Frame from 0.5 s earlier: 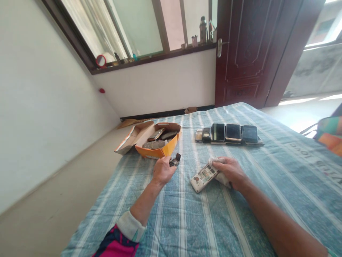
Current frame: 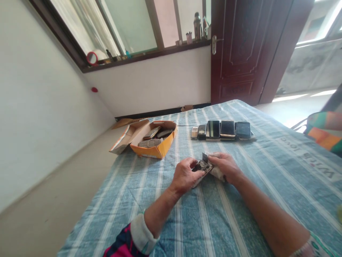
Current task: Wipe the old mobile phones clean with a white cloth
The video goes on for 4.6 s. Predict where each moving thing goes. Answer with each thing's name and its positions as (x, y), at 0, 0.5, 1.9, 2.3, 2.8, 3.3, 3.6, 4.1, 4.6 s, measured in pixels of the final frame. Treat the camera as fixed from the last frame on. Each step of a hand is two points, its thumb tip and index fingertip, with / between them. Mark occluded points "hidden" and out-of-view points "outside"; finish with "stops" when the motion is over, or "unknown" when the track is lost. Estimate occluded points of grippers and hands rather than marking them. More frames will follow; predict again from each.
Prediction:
dark phone keypad piece: (202, 164) (204, 165) (200, 171) (199, 172) (199, 170) (198, 170) (198, 171) (198, 170) (198, 167)
left hand: (203, 171)/(200, 166) (206, 173)/(204, 169) (201, 175)/(203, 167) (199, 172)/(202, 166) (203, 184)/(201, 162) (201, 180)/(204, 168) (201, 181)/(204, 168) (200, 180)/(204, 169) (202, 178)/(204, 168)
right hand: (206, 157)/(208, 162) (206, 156)/(208, 162) (205, 166)/(206, 163) (204, 167)/(205, 163) (204, 166)/(205, 162) (204, 167)/(205, 163) (204, 168)/(205, 166) (203, 167)/(204, 165) (204, 159)/(206, 164)

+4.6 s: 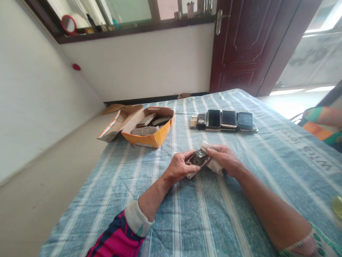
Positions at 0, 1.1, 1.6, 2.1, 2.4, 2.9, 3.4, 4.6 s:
dark phone keypad piece: (198, 158) (198, 157) (198, 155) (202, 153) (200, 154) (201, 153) (199, 151) (193, 151)
left hand: (201, 169)/(202, 159) (201, 167)/(202, 154) (199, 165)/(201, 152) (200, 165)/(201, 148) (200, 165)/(201, 149) (201, 164)/(204, 153) (194, 155)/(200, 151) (192, 154)/(191, 146)
right hand: (205, 150)/(205, 155) (202, 155)/(203, 155) (203, 157)/(204, 155) (208, 144)/(209, 154) (204, 151)/(206, 153) (205, 156)/(203, 143) (207, 156)/(204, 144) (207, 160)/(202, 143)

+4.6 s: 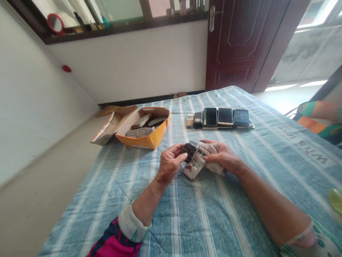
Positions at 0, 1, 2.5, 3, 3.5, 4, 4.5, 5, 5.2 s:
white mobile phone body: (196, 163) (195, 165) (197, 168) (199, 166) (200, 163) (202, 161) (202, 161) (200, 169) (198, 169)
dark phone keypad piece: (190, 151) (191, 151) (185, 161) (194, 166) (194, 169) (200, 157) (202, 155) (201, 158) (200, 157)
left hand: (189, 154)/(188, 146) (188, 154)/(188, 144) (190, 160)/(192, 158) (199, 168)/(196, 170) (200, 170)/(193, 177) (198, 160)/(202, 163) (202, 159)/(209, 158) (200, 163)/(200, 159) (196, 161)/(196, 160)
right hand: (204, 160)/(199, 143) (206, 161)/(199, 146) (199, 156)/(198, 153) (200, 158)/(204, 160) (200, 164)/(201, 163) (207, 151)/(213, 154) (201, 155)/(204, 158) (205, 150)/(207, 152) (204, 149)/(204, 153)

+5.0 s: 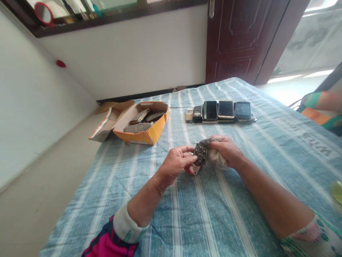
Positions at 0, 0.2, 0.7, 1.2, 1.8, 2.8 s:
white mobile phone body: (199, 163) (197, 164) (196, 164) (197, 164) (199, 163) (202, 157)
white cloth: (217, 156) (215, 155) (211, 148) (210, 149) (207, 150) (219, 141)
left hand: (199, 158)/(199, 154) (195, 156)/(195, 154) (196, 152)/(198, 153) (194, 152)/(197, 156) (198, 154)/(195, 160) (200, 164)/(195, 161)
right hand: (204, 145)/(206, 146) (203, 144)/(203, 147) (200, 148)/(201, 145) (201, 146)/(203, 150) (203, 147)/(208, 153) (207, 139)/(212, 145)

